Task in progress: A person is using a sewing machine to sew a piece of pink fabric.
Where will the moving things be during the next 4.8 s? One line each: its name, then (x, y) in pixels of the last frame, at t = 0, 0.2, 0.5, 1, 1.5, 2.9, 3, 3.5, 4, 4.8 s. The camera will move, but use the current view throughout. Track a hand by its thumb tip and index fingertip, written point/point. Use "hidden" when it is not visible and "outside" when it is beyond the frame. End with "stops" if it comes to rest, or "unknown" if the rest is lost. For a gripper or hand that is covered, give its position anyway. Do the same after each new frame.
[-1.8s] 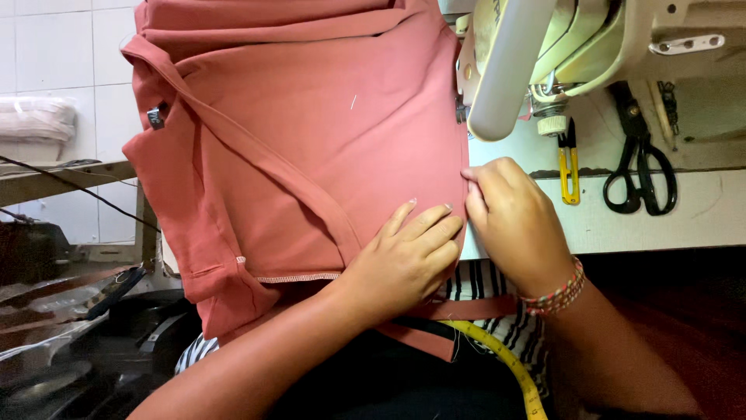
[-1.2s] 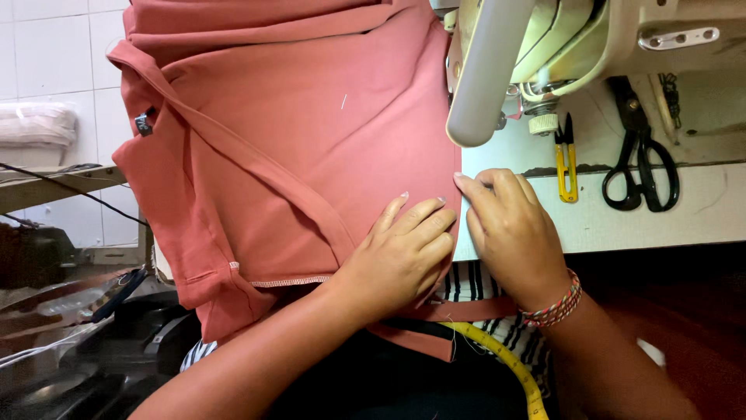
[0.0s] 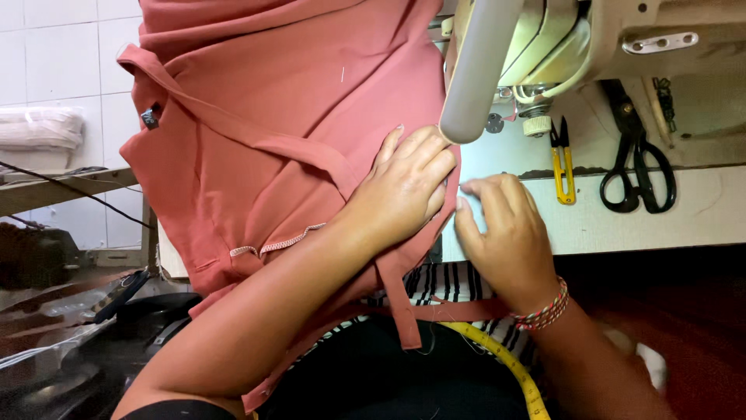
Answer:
pink fabric garment with straps: (297, 140) (297, 145) (297, 153) (297, 164) (299, 160) (302, 157) (301, 157) (302, 162) (300, 162) (298, 157)
left hand: (439, 180)/(447, 166) (422, 187)/(437, 172) (291, 204)/(294, 170) (237, 180)/(213, 136) (250, 162)/(238, 113) (440, 231)/(450, 194) (440, 233)/(449, 194) (441, 240)/(451, 198) (438, 239)/(446, 201) (465, 169)/(460, 173)
right hand: (464, 200)/(465, 187) (427, 231)/(449, 230) (442, 230)/(444, 233) (423, 249)/(432, 261) (496, 243)/(498, 253) (479, 208)/(485, 201) (474, 204)/(478, 199) (477, 195)/(482, 197) (462, 198)/(479, 194) (474, 197)/(481, 197)

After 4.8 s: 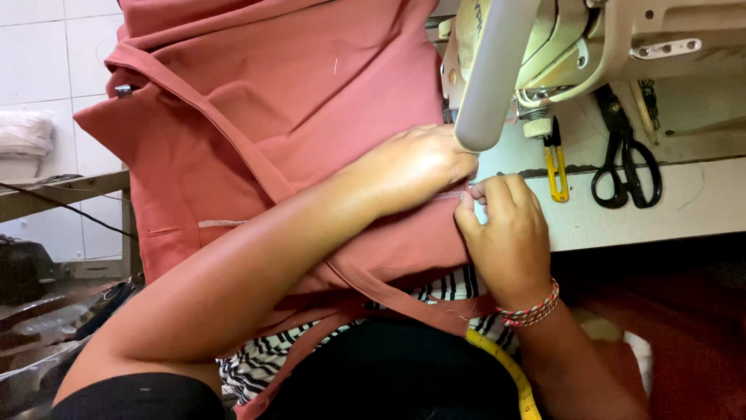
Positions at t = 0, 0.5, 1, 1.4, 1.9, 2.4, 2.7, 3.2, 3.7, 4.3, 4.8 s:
pink fabric garment with straps: (294, 161) (295, 162) (290, 164) (291, 163) (292, 164) (293, 162) (296, 155) (294, 148) (294, 147) (293, 148) (291, 139)
left hand: (463, 170)/(458, 174) (473, 180)/(459, 187) (431, 233)/(443, 200) (433, 232)/(441, 202) (432, 237)/(447, 201) (432, 233)/(450, 194) (432, 214)/(448, 177) (432, 192)/(447, 156) (432, 189)/(449, 153) (433, 197)/(449, 163) (426, 174)/(440, 143)
right hand: (471, 197)/(479, 198) (475, 204)/(475, 204) (448, 201)/(453, 199) (446, 152)/(459, 147) (467, 173)/(458, 158) (467, 182)/(452, 163) (464, 164)/(455, 148) (477, 192)/(475, 179) (466, 196)/(475, 191) (461, 201)/(464, 196) (457, 176)/(461, 173)

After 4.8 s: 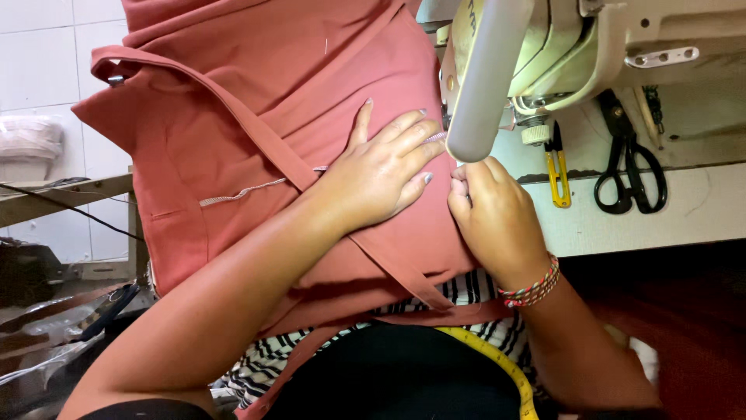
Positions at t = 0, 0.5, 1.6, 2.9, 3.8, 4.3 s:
left hand: (426, 177)/(441, 146) (408, 156)/(430, 135) (291, 161)/(296, 123) (420, 283)/(434, 239) (435, 278)/(444, 242) (428, 278)/(441, 247)
right hand: (457, 179)/(461, 176) (456, 183)/(461, 178) (412, 298)/(410, 317) (453, 191)/(435, 193) (450, 222)/(454, 223) (455, 190)/(460, 179)

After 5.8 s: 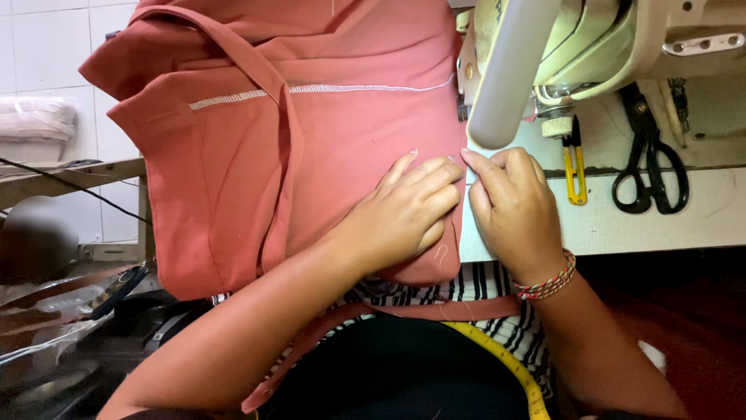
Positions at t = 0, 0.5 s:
left hand: (438, 217)/(451, 201) (439, 184)/(454, 168)
right hand: (484, 171)/(466, 154) (480, 187)/(468, 173)

